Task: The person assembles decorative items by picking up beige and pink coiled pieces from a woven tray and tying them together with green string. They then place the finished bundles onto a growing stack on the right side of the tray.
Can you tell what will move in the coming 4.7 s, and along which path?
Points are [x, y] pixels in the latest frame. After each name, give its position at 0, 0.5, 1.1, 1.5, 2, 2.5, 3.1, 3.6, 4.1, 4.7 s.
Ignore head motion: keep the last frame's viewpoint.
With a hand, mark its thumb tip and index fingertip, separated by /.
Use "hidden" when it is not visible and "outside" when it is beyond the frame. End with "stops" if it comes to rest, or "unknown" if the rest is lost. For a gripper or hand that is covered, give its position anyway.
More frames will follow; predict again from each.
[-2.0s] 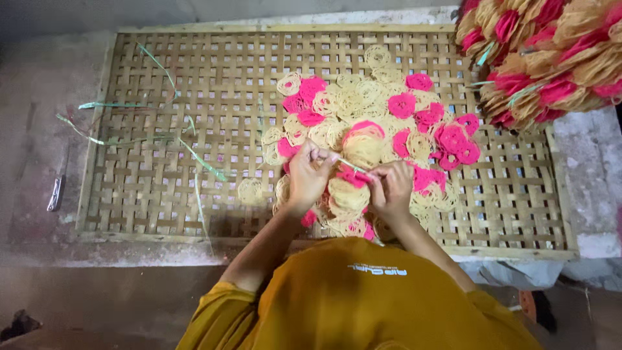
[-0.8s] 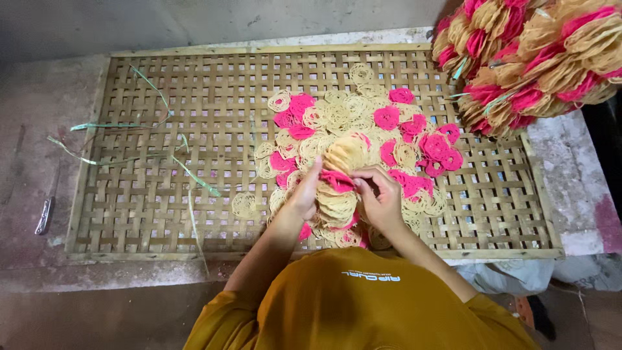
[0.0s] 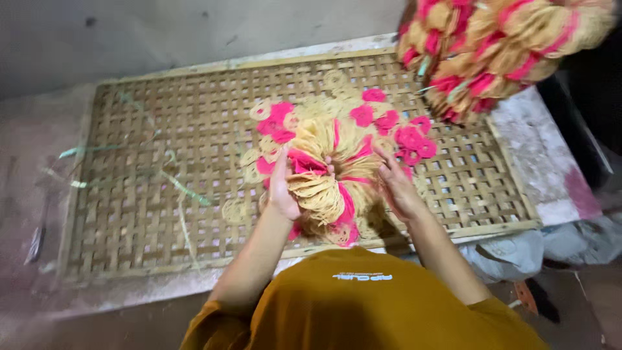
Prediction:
ring bundle of beige and pink coils: [330, 170] [405, 178] outside outside stops
left hand: [284, 148]/[319, 152] [367, 135]/[379, 137] [254, 176]/[271, 165] [247, 186]/[262, 177] [267, 190]/[284, 184] [283, 223]/[262, 204] [284, 233]/[264, 219] [286, 239]/[270, 224] [286, 239]/[271, 224] [285, 229]/[269, 217]
right hand: [382, 165]/[377, 151] [449, 164]/[398, 159] outside outside outside [470, 126]/[524, 125] [496, 40]/[555, 33] [466, 113]/[489, 125] [481, 97]/[534, 86] [498, 61]/[554, 25]

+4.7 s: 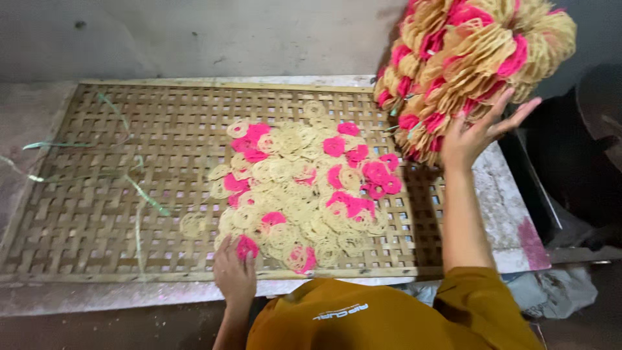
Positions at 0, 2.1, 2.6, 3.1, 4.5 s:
green plastic string: [144, 194] [165, 185] [234, 211] [332, 204] [196, 217]
left hand: [251, 252]/[237, 237] [202, 188]/[206, 179] [197, 243]/[210, 240] [128, 217]/[126, 213] [241, 234]/[243, 218]
right hand: [463, 116]/[508, 93] [245, 220]/[240, 209] [341, 171]/[334, 176] [430, 183]/[424, 181] [289, 217]/[274, 207]

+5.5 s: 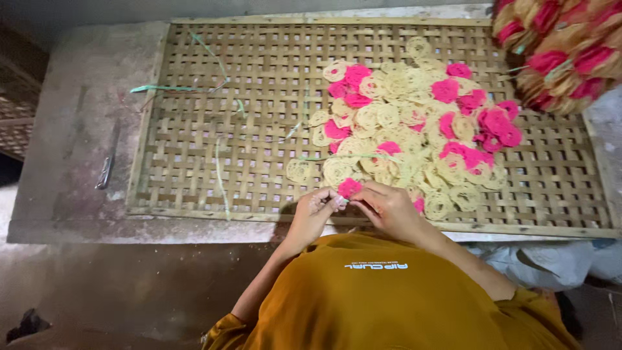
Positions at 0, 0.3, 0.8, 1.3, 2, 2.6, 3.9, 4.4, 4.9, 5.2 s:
green plastic string: [344, 200] [508, 186] [495, 170] [421, 162] [422, 168] [424, 171] [421, 174] [436, 196] [435, 210] [435, 210]
beige coiled piece: hidden hidden [372, 106] [395, 158] [402, 167] [408, 172] [410, 177] [426, 170] [431, 175] [427, 176]
left hand: [338, 200]/[342, 203] [361, 174]/[361, 172] [380, 109]/[378, 97] [385, 157]/[395, 155] [394, 165]/[402, 162] [397, 167]/[406, 163] [404, 173]/[404, 171] [405, 158]/[405, 153] [427, 176]/[431, 168] [423, 177]/[424, 173]
right hand: [357, 204]/[355, 200] [586, 152]/[598, 146] [506, 173]/[506, 170] [425, 166]/[428, 160] [421, 171]/[426, 165] [426, 182]/[425, 170] [418, 175]/[417, 172] [438, 165]/[438, 174] [439, 172]/[441, 176] [436, 173]/[440, 178]

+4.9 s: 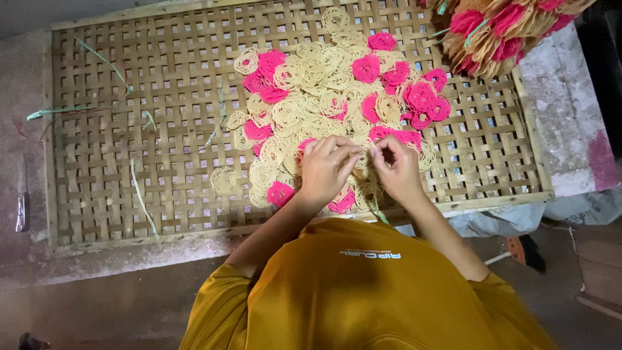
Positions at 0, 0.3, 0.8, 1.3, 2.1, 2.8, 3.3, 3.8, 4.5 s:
green plastic string: [373, 190] [375, 189] [368, 133] [377, 122] [361, 129] [363, 133] [359, 131] [364, 135] [378, 139]
beige coiled piece: hidden hidden hidden [333, 98] [352, 128] [351, 133] [353, 136] [358, 139] [375, 151]
left hand: [358, 158]/[360, 149] [356, 159]/[357, 154] [343, 132]/[343, 125] [334, 108]/[338, 97] [344, 136]/[349, 124] [342, 139]/[344, 125] [343, 142]/[348, 129] [352, 139]/[358, 128] [368, 143]/[369, 139]
right hand: [373, 150]/[376, 153] [371, 150]/[377, 155] [391, 128]/[404, 110] [379, 124]/[374, 123] [360, 129]/[361, 127] [363, 133]/[368, 132] [362, 134]/[363, 131] [369, 140]/[367, 135] [388, 146]/[382, 140]

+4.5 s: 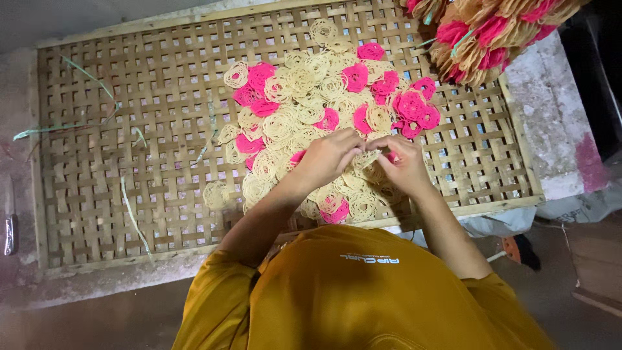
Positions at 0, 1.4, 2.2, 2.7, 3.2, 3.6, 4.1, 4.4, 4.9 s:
green plastic string: [369, 146] [357, 151] [359, 142] [377, 135] [361, 136] [348, 142] [345, 145] [345, 146] [372, 140]
beige coiled piece: hidden [343, 146] [353, 150] [380, 140] hidden hidden hidden hidden hidden
beige coiled piece: hidden hidden hidden hidden [249, 119] [325, 140] [340, 146] [341, 146] [362, 139]
left hand: [359, 151]/[361, 147] [336, 146]/[347, 147] [349, 148]/[355, 140] [368, 139]/[373, 131] [278, 133]/[264, 114] [314, 137]/[322, 127] [332, 146]/[338, 133] [331, 150]/[342, 135] [354, 137]/[357, 133]
right hand: [379, 153]/[373, 147] [361, 152]/[360, 148] [363, 148]/[364, 140] [381, 148]/[384, 133] [371, 138]/[367, 134] [356, 144]/[355, 140] [349, 151]/[351, 146] [351, 152]/[348, 145] [374, 145]/[374, 140]

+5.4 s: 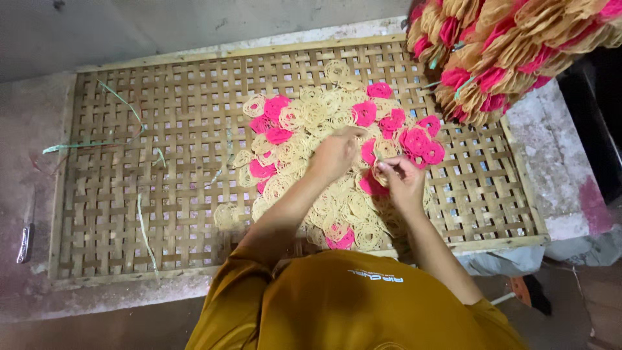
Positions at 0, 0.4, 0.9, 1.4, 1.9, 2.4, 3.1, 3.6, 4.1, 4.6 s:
green plastic string: [379, 163] [366, 160] [364, 162] [356, 165] [381, 159] [386, 165] [360, 167] [358, 167] [399, 154] [382, 160]
beige coiled piece: hidden hidden [320, 119] [341, 159] [369, 163] [380, 173] hidden hidden hidden hidden
beige coiled piece: hidden hidden hidden hidden hidden hidden [345, 159] [353, 165] [388, 173] [379, 174]
left hand: [351, 147]/[359, 139] [313, 125]/[316, 121] [326, 120]/[325, 116] [327, 156]/[331, 150] [349, 175]/[361, 163] [341, 142]/[348, 119] [332, 159]/[340, 145] [343, 167]/[355, 152] [386, 164]/[397, 154] [375, 158]/[377, 141]
right hand: [383, 164]/[380, 162] [373, 165]/[370, 159] [368, 165]/[367, 161] [357, 168]/[357, 165] [382, 162]/[379, 159] [388, 167]/[383, 164] [363, 169]/[362, 167] [358, 170]/[361, 169] [401, 165]/[400, 149] [385, 161]/[379, 157]

